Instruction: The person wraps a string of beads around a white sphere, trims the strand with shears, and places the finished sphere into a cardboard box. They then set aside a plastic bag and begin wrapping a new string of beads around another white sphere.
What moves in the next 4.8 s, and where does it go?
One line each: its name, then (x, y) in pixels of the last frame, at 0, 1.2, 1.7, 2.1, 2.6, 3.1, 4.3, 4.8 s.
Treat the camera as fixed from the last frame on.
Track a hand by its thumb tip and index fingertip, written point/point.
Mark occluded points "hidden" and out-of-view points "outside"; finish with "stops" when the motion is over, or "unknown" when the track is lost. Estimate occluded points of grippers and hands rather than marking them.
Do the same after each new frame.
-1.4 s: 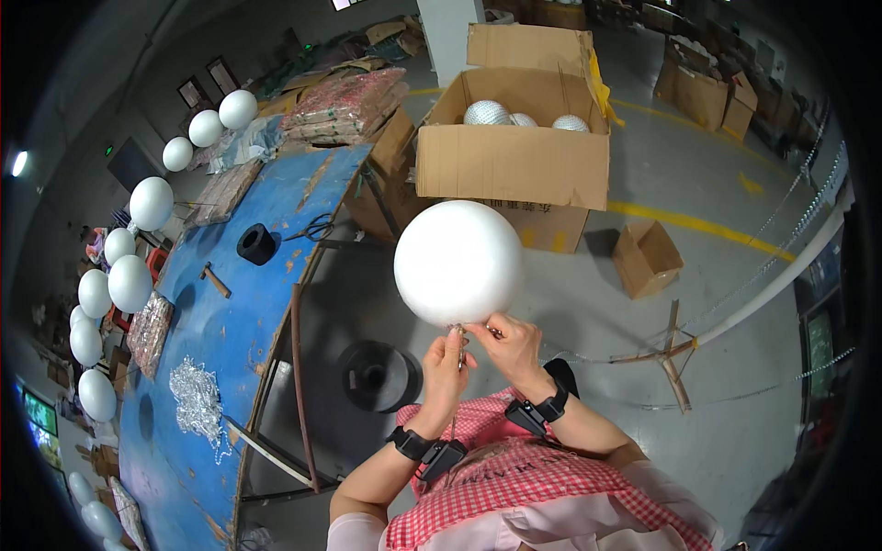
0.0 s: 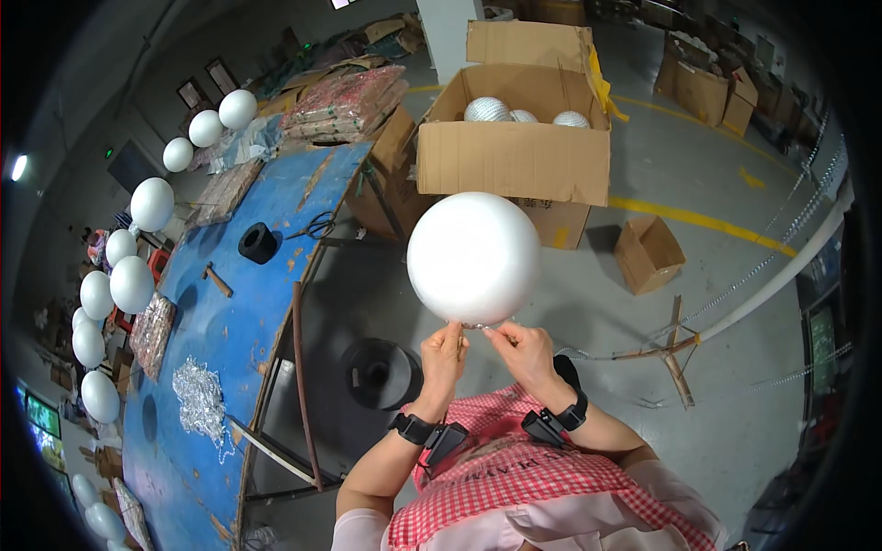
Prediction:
white foam sphere on a stick: (473, 258) (445, 253) (438, 252) (445, 251) (470, 250) (482, 264) (457, 268) (455, 270)
silver bead string: (478, 326) (471, 325) (467, 337) (465, 323) (474, 329) (477, 344) (465, 335) (463, 336)
left hand: (454, 320)/(466, 345) (432, 316)/(445, 342) (429, 316)/(442, 345) (426, 318)/(446, 345) (437, 327)/(461, 339) (458, 330)/(460, 350) (444, 329)/(459, 347) (437, 332)/(459, 350)
right hand: (487, 335)/(498, 343) (492, 333)/(495, 339) (471, 353)/(475, 360) (477, 327)/(478, 342) (482, 329)/(487, 331) (480, 349)/(492, 352) (469, 342)/(486, 353) (472, 334)/(487, 342)

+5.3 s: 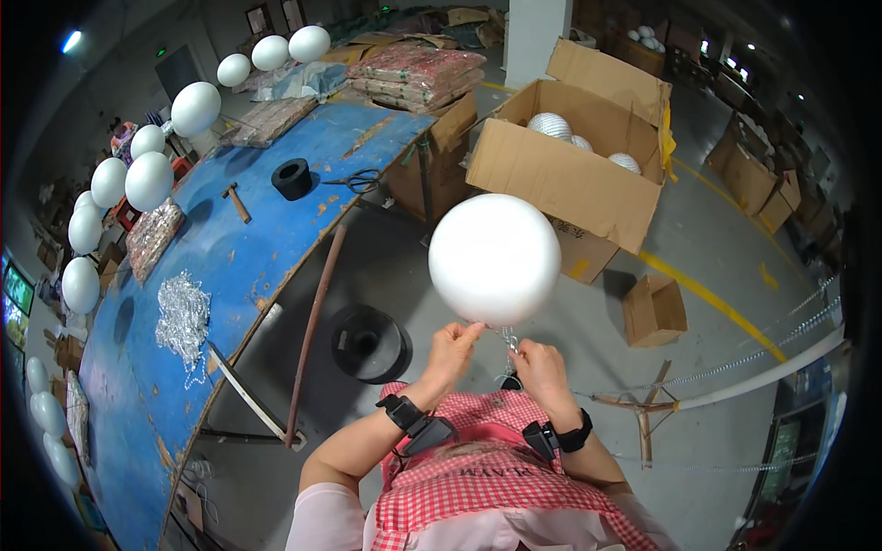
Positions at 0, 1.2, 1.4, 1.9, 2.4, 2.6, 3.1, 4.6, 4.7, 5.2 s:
white foam sphere on a stick: (495, 259) (491, 270) (495, 271) (498, 272) (492, 274) (490, 278) (479, 282) (496, 284) (495, 287) (483, 283)
silver bead string: (509, 337) (501, 335) (501, 332) (497, 335) (492, 335) (495, 338) (489, 340) (492, 346) (494, 346) (485, 340)
left hand: (478, 320)/(475, 338) (470, 319)/(475, 348) (465, 318)/(475, 349) (478, 328)/(475, 353) (467, 322)/(469, 351) (457, 321)/(465, 354) (449, 324)/(458, 358) (466, 335)/(471, 363) (474, 339)/(472, 365) (464, 332)/(464, 360)
right hand: (507, 350)/(522, 355) (517, 348)/(516, 355) (518, 341)/(519, 350) (512, 343)/(518, 349) (514, 350)/(516, 349) (520, 351)/(524, 347) (514, 353)/(514, 352) (508, 355)/(506, 363) stops

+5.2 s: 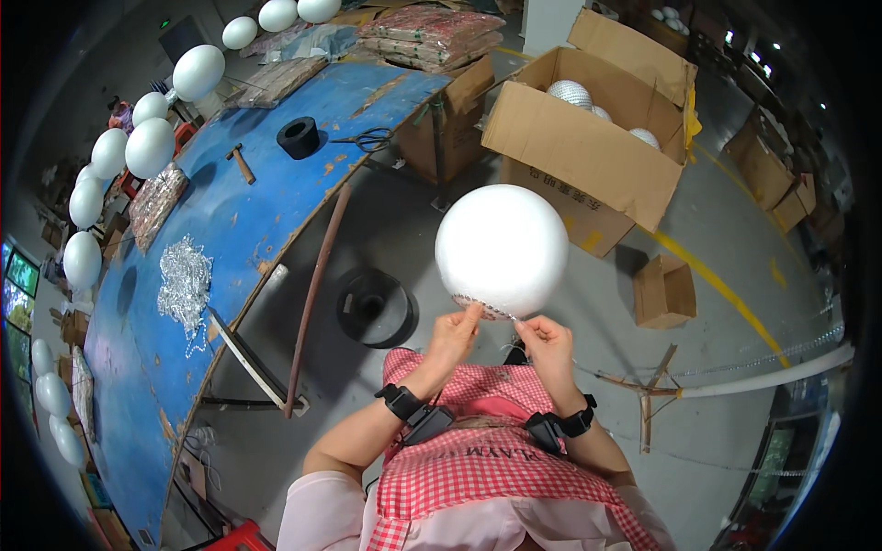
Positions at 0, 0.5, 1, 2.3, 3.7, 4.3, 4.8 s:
white foam sphere on a stick: (500, 251) (538, 250) (606, 182) (589, 25) (428, 76) (422, 60) (422, 68)
silver bead string: (499, 313) (514, 300) (575, 213) (587, 95) (405, 127) (413, 121) (418, 133)
left hand: (477, 303)/(476, 333) (494, 307)/(495, 309) (520, 213)/(518, 184) (502, 103)/(515, 79) (374, 159)/(371, 151) (394, 113)/(378, 107) (398, 118)/(383, 113)
right hand: (518, 326)/(517, 336) (533, 315)/(528, 324) (568, 255)/(559, 249) (595, 126)/(583, 129) (416, 128)/(421, 139) (424, 133)/(422, 143) (434, 151)/(443, 156)

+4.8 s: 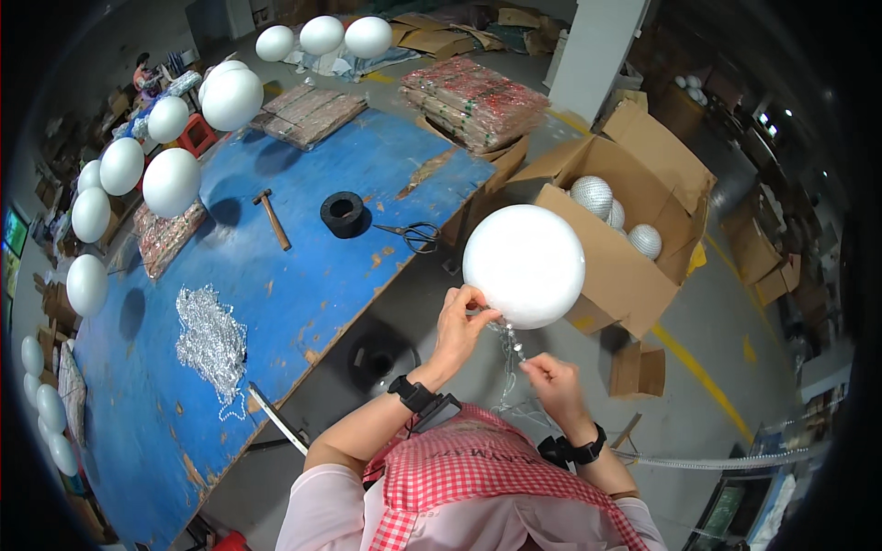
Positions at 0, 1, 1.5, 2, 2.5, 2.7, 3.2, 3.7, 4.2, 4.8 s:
silver bead string: (514, 342) (506, 336) (513, 331) stops
left hand: (496, 315)/(483, 305) (490, 305)/(479, 301) (492, 307)/(480, 304) (499, 313)/(486, 306) (500, 314)/(487, 307) (499, 314)/(486, 307) (493, 308)/(481, 303) (485, 300)/(475, 297) (478, 299)/(475, 297) (486, 307)/(471, 294)
right hand: (526, 367)/(529, 369) (522, 350)/(514, 347) (522, 347)/(514, 348) (517, 342)/(507, 343) (519, 342)/(510, 344) (518, 342)/(513, 342) (513, 355)/(510, 356) (520, 340)/(522, 344) (516, 338)/(519, 351) (521, 344)/(523, 353)

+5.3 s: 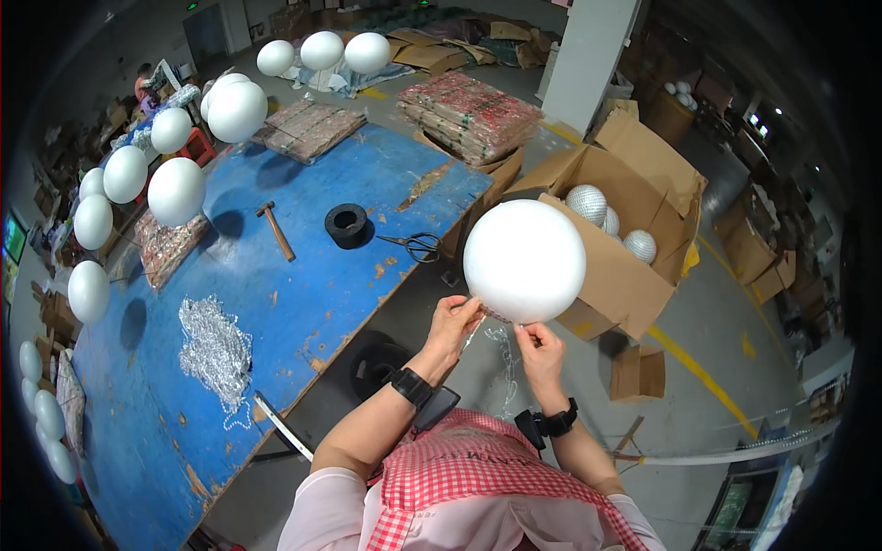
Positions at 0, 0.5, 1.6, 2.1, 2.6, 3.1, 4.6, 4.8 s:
silver bead string: (503, 320) (508, 323) (505, 323) (506, 325) (502, 317) (512, 325) (519, 322) (521, 324)
left hand: (475, 298)/(472, 299) (489, 312)/(474, 301) (485, 308)/(472, 302) stops
right hand: (519, 327)/(525, 336) (517, 334)/(521, 343) (514, 337)/(518, 345) (519, 341)/(522, 345) (516, 327)/(525, 331) (535, 340)/(535, 341) (547, 345)/(548, 345) (555, 343)/(555, 347)

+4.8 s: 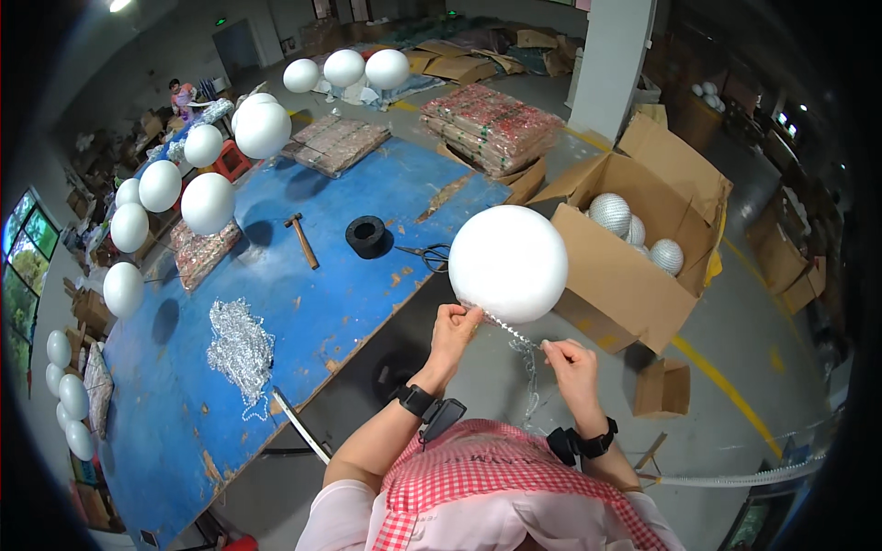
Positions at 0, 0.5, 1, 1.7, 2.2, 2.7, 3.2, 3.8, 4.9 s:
white foam sphere on a stick: (509, 264) (505, 263) (512, 266) (514, 270) (516, 272) (525, 275) stops
right hand: (544, 351)/(545, 356) (543, 354)/(543, 358) (540, 336)/(541, 343) (526, 341)/(529, 347) (534, 360)/(533, 364) (530, 365)/(533, 365) (530, 361)/(532, 360) (527, 364)/(526, 367) (535, 370)/(534, 371)

